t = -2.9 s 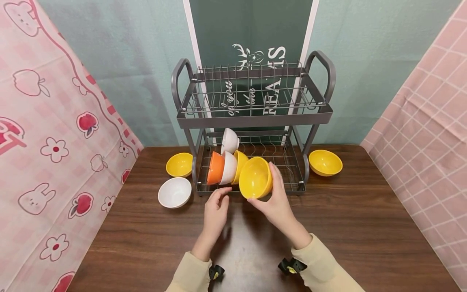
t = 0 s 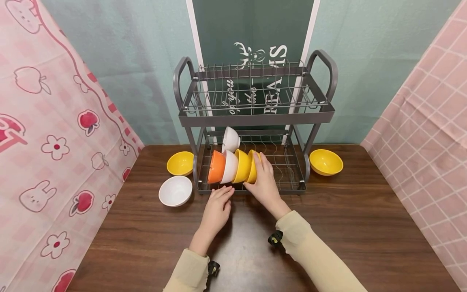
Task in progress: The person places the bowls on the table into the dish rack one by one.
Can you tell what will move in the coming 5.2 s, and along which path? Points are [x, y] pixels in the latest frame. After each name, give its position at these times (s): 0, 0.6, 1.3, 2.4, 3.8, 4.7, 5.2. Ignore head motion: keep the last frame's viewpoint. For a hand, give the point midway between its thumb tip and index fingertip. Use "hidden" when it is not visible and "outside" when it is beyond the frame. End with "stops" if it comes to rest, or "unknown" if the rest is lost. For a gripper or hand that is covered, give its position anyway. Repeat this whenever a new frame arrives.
yellow bowl: [326, 162] [326, 162] [326, 162] [326, 162] [326, 162] [329, 164] [337, 160]
right hand: [253, 169] [254, 169] [254, 168] [291, 162] [322, 170] [330, 178] [335, 173]

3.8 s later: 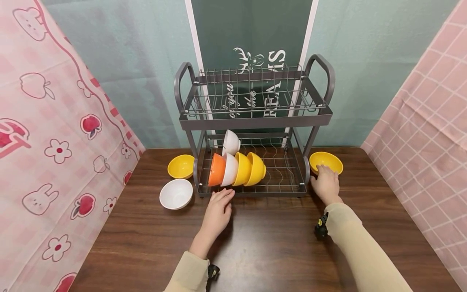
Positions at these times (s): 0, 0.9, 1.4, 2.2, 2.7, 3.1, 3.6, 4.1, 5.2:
yellow bowl: [326, 164] [329, 166] [336, 162] [331, 151] [317, 153] [299, 157] [277, 165] [257, 178] [244, 185]
right hand: [322, 172] [330, 180] [334, 176] [326, 168] [314, 170] [297, 176] [279, 184] [261, 197] [257, 199]

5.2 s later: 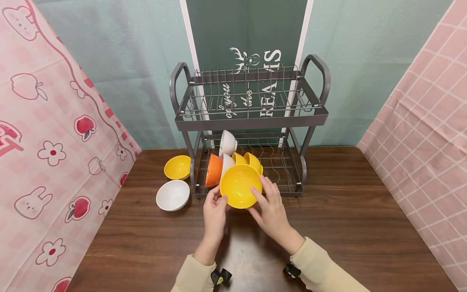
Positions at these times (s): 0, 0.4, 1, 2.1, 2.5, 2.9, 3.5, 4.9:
yellow bowl: [241, 186] [240, 187] [244, 189] [248, 186] [260, 172] [272, 163] [273, 167] [265, 169]
left hand: [229, 191] [230, 194] [236, 197] [236, 195] [239, 199] stops
right hand: [254, 199] [257, 193] [252, 195] [254, 190] [267, 178] [278, 167] [277, 171] [265, 172]

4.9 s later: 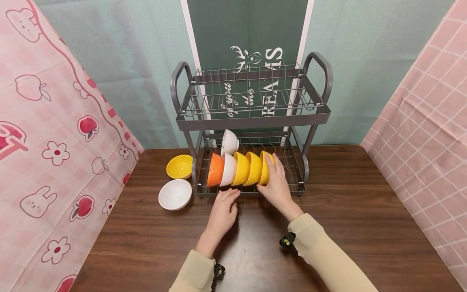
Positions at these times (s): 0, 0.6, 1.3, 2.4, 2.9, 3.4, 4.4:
right hand: [267, 171] [266, 171] [267, 170] [269, 170] [275, 177] [274, 191] [272, 197]

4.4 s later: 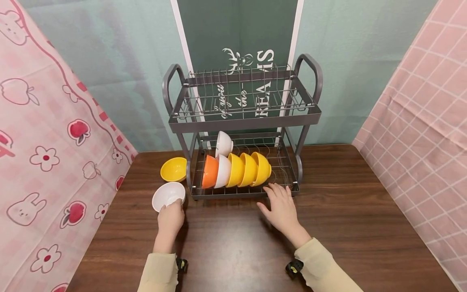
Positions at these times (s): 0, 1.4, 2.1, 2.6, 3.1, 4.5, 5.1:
white bowl: [169, 197] [181, 183] [223, 186] [234, 188] [236, 187] [285, 160] [279, 166]
left hand: [183, 208] [192, 199] [236, 205] [247, 209] [250, 209] [240, 202] unknown
right hand: [266, 197] [264, 189] [246, 186] [247, 186] [249, 187] [289, 163] [280, 169]

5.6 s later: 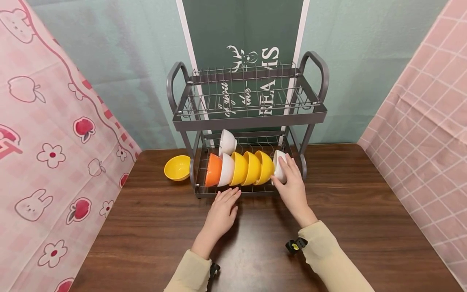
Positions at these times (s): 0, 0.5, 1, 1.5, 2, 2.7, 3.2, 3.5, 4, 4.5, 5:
right hand: [281, 168] [277, 168] [277, 167] [279, 167] [279, 167] [287, 173] [285, 190] [282, 194] stops

